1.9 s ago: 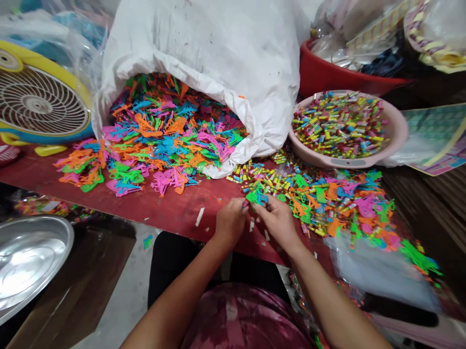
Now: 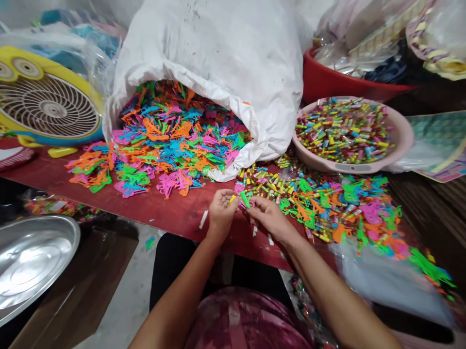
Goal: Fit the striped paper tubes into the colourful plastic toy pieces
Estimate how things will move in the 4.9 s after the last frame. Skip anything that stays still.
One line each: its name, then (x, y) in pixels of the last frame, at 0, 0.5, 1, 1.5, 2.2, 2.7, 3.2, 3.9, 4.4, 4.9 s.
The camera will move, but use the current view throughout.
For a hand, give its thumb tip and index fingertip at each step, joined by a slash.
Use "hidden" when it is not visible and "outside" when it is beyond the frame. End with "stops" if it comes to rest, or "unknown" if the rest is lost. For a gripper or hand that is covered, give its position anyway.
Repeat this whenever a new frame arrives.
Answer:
pink and green plastic toy pieces: (242, 196) (249, 210) (259, 200) (256, 201) (273, 201) hidden hidden hidden hidden hidden
yellow striped paper tube: (232, 199) (237, 199) (242, 200) (241, 200) (258, 205) hidden hidden hidden hidden hidden
blue plastic toy pieces: hidden hidden hidden hidden hidden hidden hidden (238, 195) (253, 210) (263, 199)
left hand: (241, 198)/(233, 194) (243, 199)/(241, 195) (247, 205)/(244, 194) (245, 205)/(245, 198) (250, 204)/(253, 198) (236, 189)/(237, 186) (235, 199)/(233, 196) (238, 197)/(233, 195) (251, 212)/(249, 210) (249, 207)/(242, 201)
right hand: (245, 209)/(241, 207) (252, 207)/(244, 198) (256, 202)/(256, 204) (255, 207)/(260, 214) (274, 203)/(275, 206) (343, 178)/(348, 170) (226, 164)/(221, 161) (251, 205)/(247, 206) (257, 208)/(240, 203) (263, 204)/(262, 205)

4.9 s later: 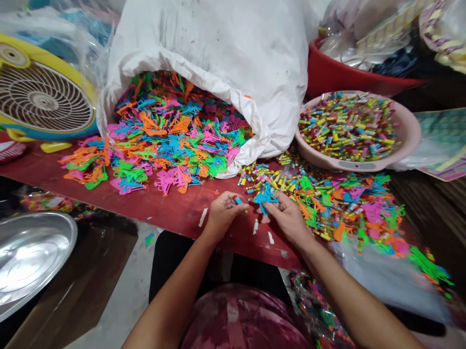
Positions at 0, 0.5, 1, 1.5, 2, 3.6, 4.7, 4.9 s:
blue plastic toy pieces: (264, 197) (259, 198) (257, 199) (254, 196) (382, 177) hidden (344, 204) (344, 204)
pink plastic toy pieces: hidden hidden hidden hidden hidden hidden (239, 171) (229, 182)
left hand: (251, 205)/(243, 199) (249, 206)/(253, 198) (250, 206)/(255, 205) (250, 209)/(250, 214) (243, 178)/(241, 179) (230, 184)/(228, 183) (230, 186)/(229, 184) (232, 188)/(232, 190)
right hand: (264, 203)/(263, 203) (258, 207)/(262, 210) (258, 208)/(260, 211) (254, 206)/(258, 211) (375, 182)/(379, 186) unknown

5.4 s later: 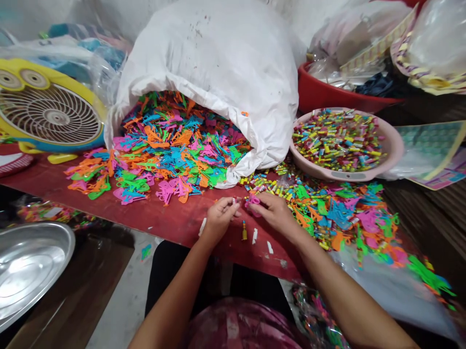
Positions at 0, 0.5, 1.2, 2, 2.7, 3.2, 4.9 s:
pink plastic toy pieces: (253, 201) (257, 205) (257, 207) (251, 211) (261, 208) (262, 210) (369, 219)
pink striped paper tube: (234, 202) (242, 205) (243, 205) (240, 207) (247, 206) (248, 207) hidden
left hand: (240, 205)/(241, 202) (246, 208)/(245, 206) (246, 209)/(246, 206) (243, 209)/(244, 207) (250, 211)/(252, 202) (250, 212)/(252, 209) (244, 224)/(249, 225)
right hand: (250, 204)/(252, 209) (258, 205)/(259, 213) (256, 205)/(259, 214) (251, 208)/(256, 218) (260, 207)/(258, 211) (262, 210)/(261, 216) (386, 201)/(418, 199)

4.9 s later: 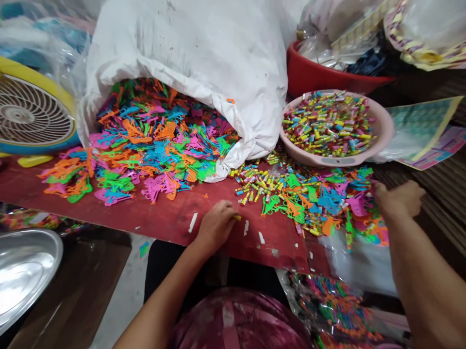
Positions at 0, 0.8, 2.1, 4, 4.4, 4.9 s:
yellow striped paper tube: (237, 217) (216, 195) (230, 202) hidden hidden hidden
green and blue plastic toy pieces: hidden hidden (247, 210) (363, 179) hidden hidden
left hand: (234, 217)/(239, 218) (223, 197)/(221, 190) (238, 204)/(238, 199) (239, 196)/(238, 194) (226, 199)/(224, 196) (220, 195)/(217, 191)
right hand: (374, 184)/(405, 180) (222, 152)/(219, 146) (247, 213)/(238, 205) (355, 182)/(369, 186) (282, 177)/(280, 166) (216, 153)/(212, 148)

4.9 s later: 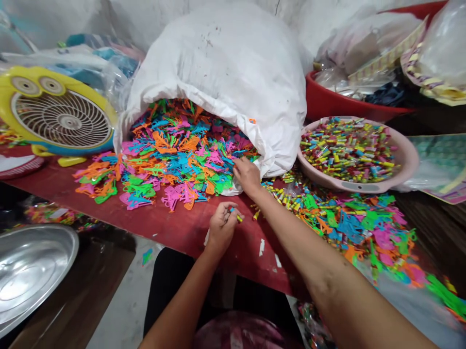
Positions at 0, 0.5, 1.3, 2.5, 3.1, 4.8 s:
blue and yellow striped paper tube: (236, 214) (229, 217) hidden (242, 218) (245, 223) hidden
orange and pink plastic toy pieces: hidden (250, 206) (263, 227) (261, 222) (259, 232) (336, 210)
left hand: (239, 211)/(236, 206) (239, 211)/(237, 205) (249, 224)/(251, 221) (252, 221)/(251, 214) (253, 226)/(248, 222) (258, 218)/(256, 215)
right hand: (235, 168)/(232, 163) (258, 197)/(255, 193) (257, 230)/(250, 223) (257, 231)/(258, 211) (266, 235)/(263, 238) (341, 210)/(343, 214)

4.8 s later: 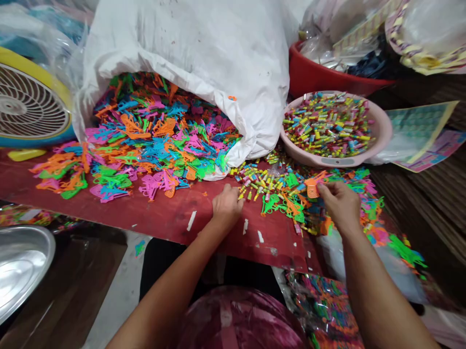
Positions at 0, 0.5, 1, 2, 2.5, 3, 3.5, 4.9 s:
yellow striped paper tube: hidden (224, 197) (210, 191) (222, 195) (223, 197) (227, 201) hidden hidden
blue and green plastic toy pieces: hidden hidden (224, 163) (243, 186) (237, 195) (238, 195) hidden hidden
left hand: (242, 199)/(239, 197) (228, 198)/(225, 194) (216, 190)/(214, 187) (227, 197)/(225, 191) (227, 198)/(225, 194) (231, 203)/(233, 200) (241, 189)/(240, 187) (218, 191)/(217, 188)
right hand: (318, 184)/(321, 188) (239, 168)/(237, 169) (228, 174)/(230, 177) (239, 190)/(243, 198) (234, 200)/(235, 208) (236, 199)/(238, 208) (317, 189)/(323, 185) (243, 183)/(242, 183)

